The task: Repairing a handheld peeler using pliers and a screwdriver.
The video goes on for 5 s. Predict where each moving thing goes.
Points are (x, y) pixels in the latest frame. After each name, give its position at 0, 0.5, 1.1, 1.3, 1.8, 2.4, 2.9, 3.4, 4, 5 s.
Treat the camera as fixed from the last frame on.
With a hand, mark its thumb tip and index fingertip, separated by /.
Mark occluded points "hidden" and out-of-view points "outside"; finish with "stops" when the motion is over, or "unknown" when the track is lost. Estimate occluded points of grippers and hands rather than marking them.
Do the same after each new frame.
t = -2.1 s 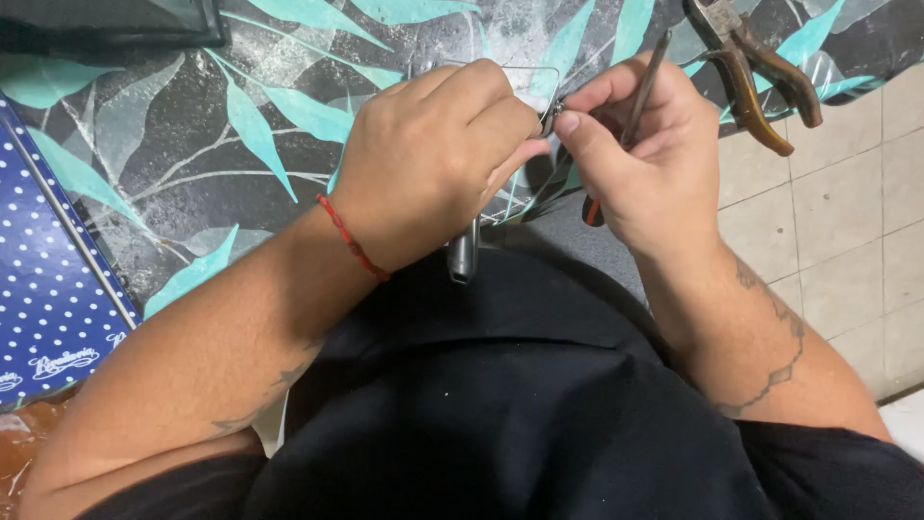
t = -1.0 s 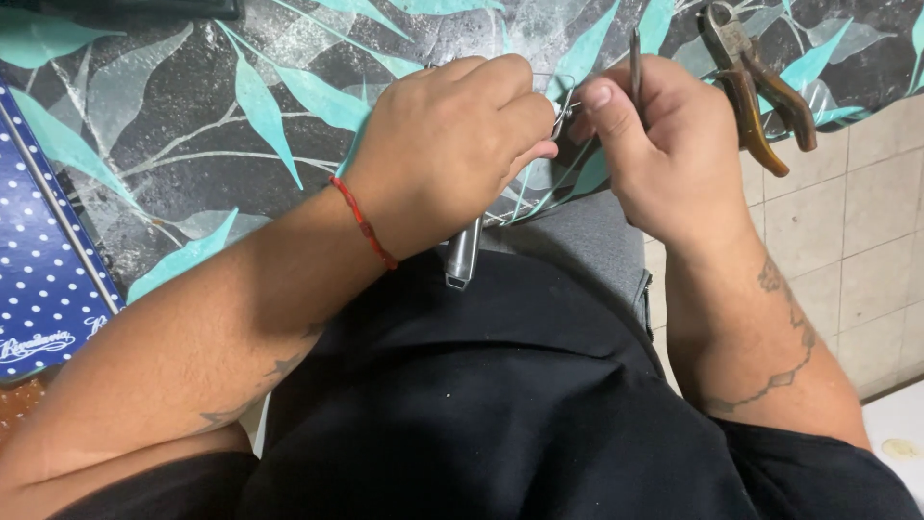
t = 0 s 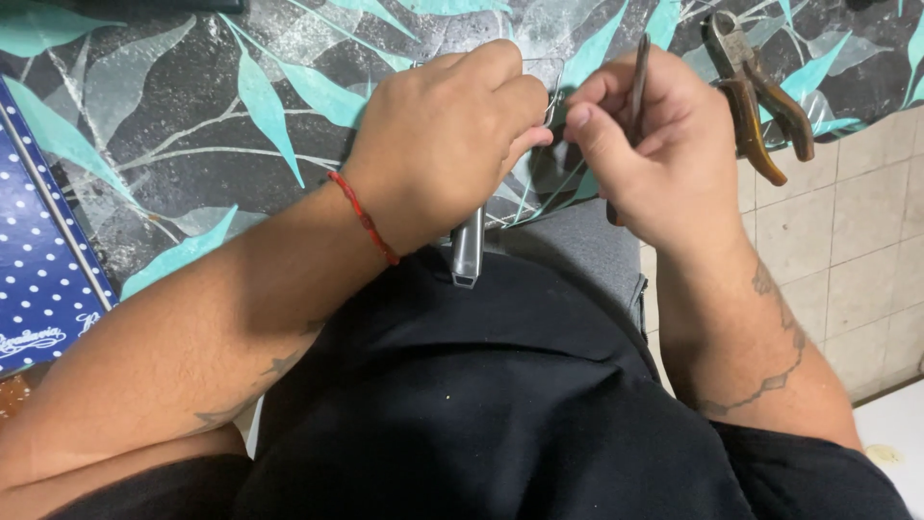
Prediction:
orange and black screwdriver: (634, 123) (637, 113) (630, 131) (628, 130) (631, 132) (634, 127) (628, 128) (632, 122) (622, 126) (622, 140)
left hand: (545, 143)/(522, 126) (547, 146)/(523, 129) (548, 150)/(527, 130) (550, 151)/(527, 134) (552, 156)/(531, 132) (555, 156)/(530, 137) (550, 147)/(529, 128) (552, 150)/(528, 129) (549, 145)/(534, 122) (545, 142)/(530, 109)
right hand: (580, 113)/(590, 105) (588, 96)/(590, 98) (580, 123)/(588, 120) (575, 122)/(589, 117) (584, 111)/(585, 98) (590, 107)/(584, 113) (568, 135)/(589, 126) (579, 111)/(600, 117) (574, 127)/(591, 123) (573, 122)/(581, 121)

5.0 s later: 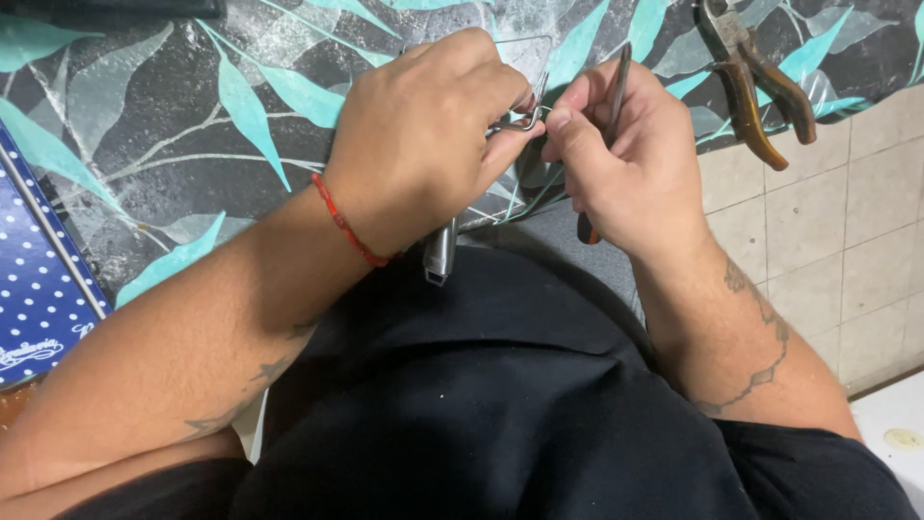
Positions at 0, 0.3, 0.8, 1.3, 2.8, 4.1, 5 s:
orange and black screwdriver: (609, 133) (606, 138) (605, 139) (605, 147) (614, 151) (614, 160) (607, 183)
small metal screw: hidden hidden hidden hidden (549, 121) (548, 134) (548, 141)
left hand: (529, 138)/(512, 105) (523, 131)/(512, 102) (520, 132)/(518, 105) (527, 146)/(549, 112) (538, 133)/(537, 112) (525, 146)/(506, 134) (530, 150)/(551, 128)
right hand: (559, 116)/(567, 115) (553, 124)/(562, 120) (550, 124)/(564, 120) (552, 134)/(559, 129) (564, 130)/(581, 123) (566, 137)/(567, 133) (567, 141)/(569, 148)

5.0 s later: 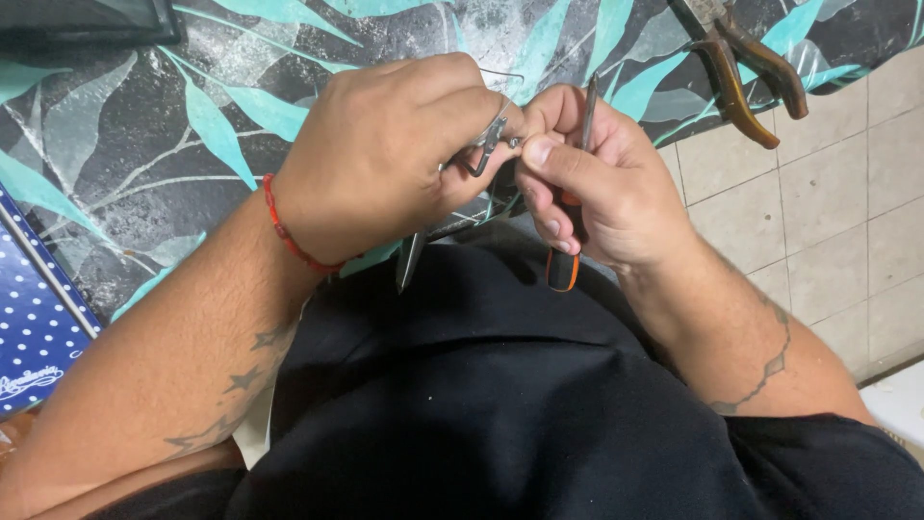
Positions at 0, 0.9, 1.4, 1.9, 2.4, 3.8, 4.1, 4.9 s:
metal peeler with wire: (414, 243) (416, 257) (413, 254) (407, 239) (409, 237) (415, 213) stops
orange and black screwdriver: (577, 181) (580, 192) (586, 188) (590, 160) (590, 161) (580, 146) (579, 155) (565, 173)
small metal screw: (514, 142) hidden hidden (520, 133) (519, 136) (511, 86) (502, 74) (490, 79)
left hand: (492, 153)/(508, 131) (493, 177)/(487, 153) (482, 179)/(486, 151) (506, 150)/(509, 129) (506, 156)/(509, 125) (498, 109)/(485, 101) (486, 96)/(483, 78) (486, 94)/(472, 80)
right hand: (533, 140)/(536, 146) (536, 146)/(537, 163) (540, 149)/(538, 161) (543, 132)/(545, 131) (540, 138)/(546, 133) (513, 112)/(530, 119) (528, 118)/(514, 98) (578, 222)/(564, 175)

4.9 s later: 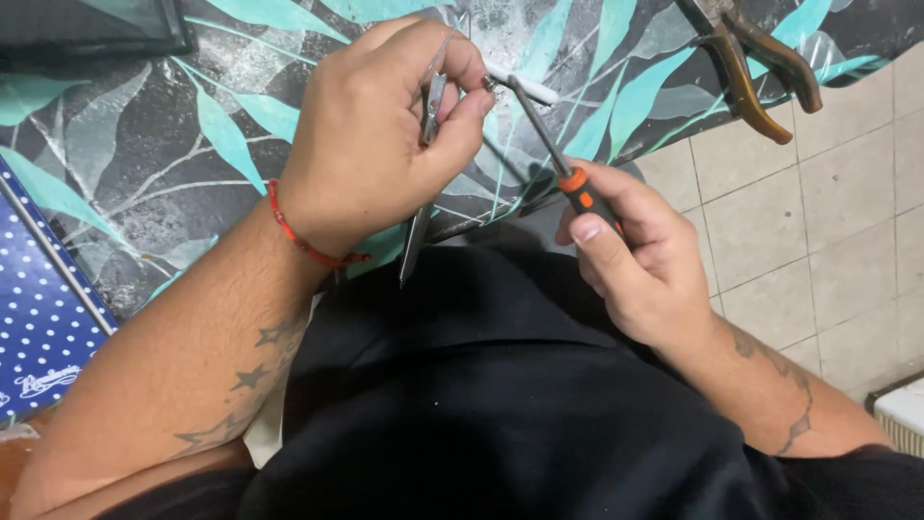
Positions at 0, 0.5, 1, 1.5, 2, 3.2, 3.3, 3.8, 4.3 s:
small metal screw: (489, 82) (489, 88) (485, 91) (484, 96) (486, 96) (485, 100) (486, 101) stops
left hand: (486, 97)/(471, 84) (470, 106)/(462, 99) (471, 104)/(471, 89) (481, 109)/(469, 92) (480, 105)/(471, 90) (483, 110)/(471, 93) (480, 112)/(468, 94) (472, 118)/(467, 107) (483, 118)/(477, 100)
right hand: (583, 223)/(568, 176) (593, 213)/(571, 166) (595, 186)/(574, 158) (597, 189)/(573, 167) (594, 191)/(576, 163) (605, 190)/(589, 172) (594, 188)/(595, 167) (594, 187)/(590, 167) (594, 189)/(584, 170)

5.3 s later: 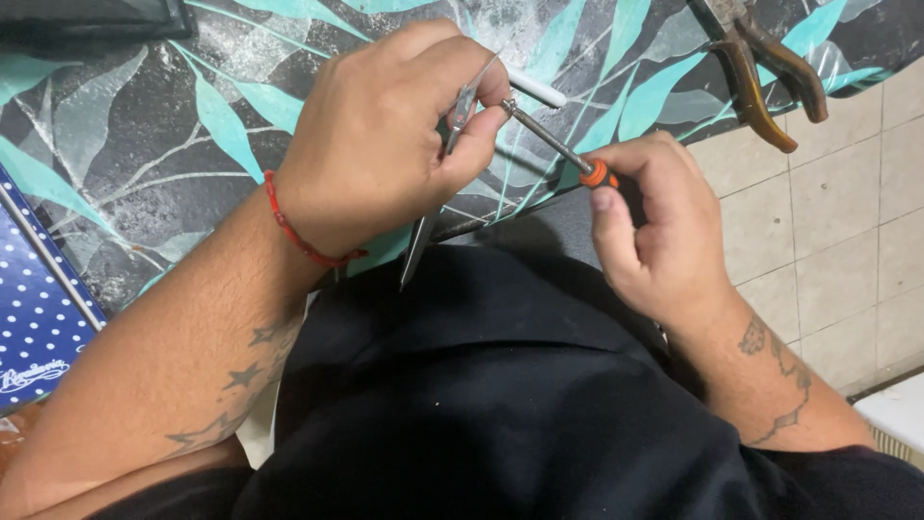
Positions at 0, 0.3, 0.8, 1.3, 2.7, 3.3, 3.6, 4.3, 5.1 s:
orange and black screwdriver: (589, 170) (592, 170) (595, 168) (589, 168) (604, 131) (592, 134) (597, 138) (594, 141) (625, 118)
small metal screw: (508, 105) (508, 104) (514, 104) (511, 107) (520, 115) (524, 120) (525, 117) (525, 120) (554, 107)
left hand: (496, 118)/(492, 100) (497, 115)/(490, 94) (499, 117)/(485, 107) (490, 122)/(484, 107) (495, 132)/(490, 112) (497, 134)/(489, 113) (504, 134)/(481, 107) (497, 120)/(474, 113) (495, 100)/(482, 93)
right hand: (602, 189)/(595, 166) (586, 199)/(615, 134) (605, 189)/(604, 139) (612, 189)/(592, 146) (540, 124)/(530, 113) (525, 134)/(548, 127) (536, 124)/(540, 131) (533, 127)/(545, 130) (566, 119)/(571, 103)

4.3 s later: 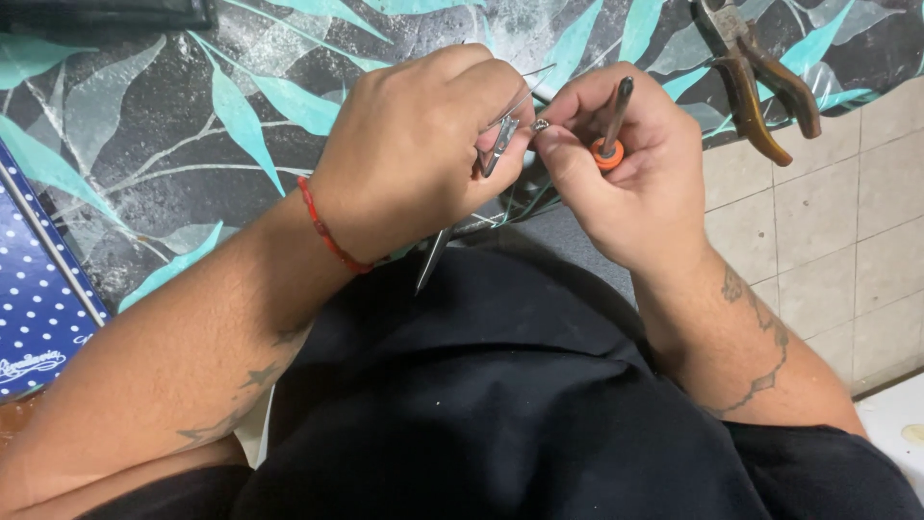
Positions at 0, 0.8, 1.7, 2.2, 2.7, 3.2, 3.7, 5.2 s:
metal peeler with wire: (440, 237) (444, 213) (465, 140) (511, 170) (554, 218) (549, 210) (535, 241) (507, 249)
orange and black screwdriver: (608, 147) (639, 127) (671, 112) (699, 133) (670, 138) (694, 166) (663, 185) (674, 168)
small metal screw: (541, 126) (570, 113) (609, 105) (633, 125) (613, 124) (622, 154) (617, 156) (609, 147)
left hand: (517, 124)/(495, 116) (515, 104)/(503, 97) (496, 24)/(472, 22) (516, 96)/(541, 73) (571, 200)/(581, 146) (569, 179)/(579, 165) (561, 186)/(589, 154) (537, 185)/(532, 182)
right hand: (549, 133)/(560, 135) (582, 126)/(587, 110) (620, 114)/(624, 116) (646, 135)/(650, 132) (636, 121)/(632, 110) (632, 158)/(645, 144) (627, 161)/(641, 155) (624, 157)/(629, 156)

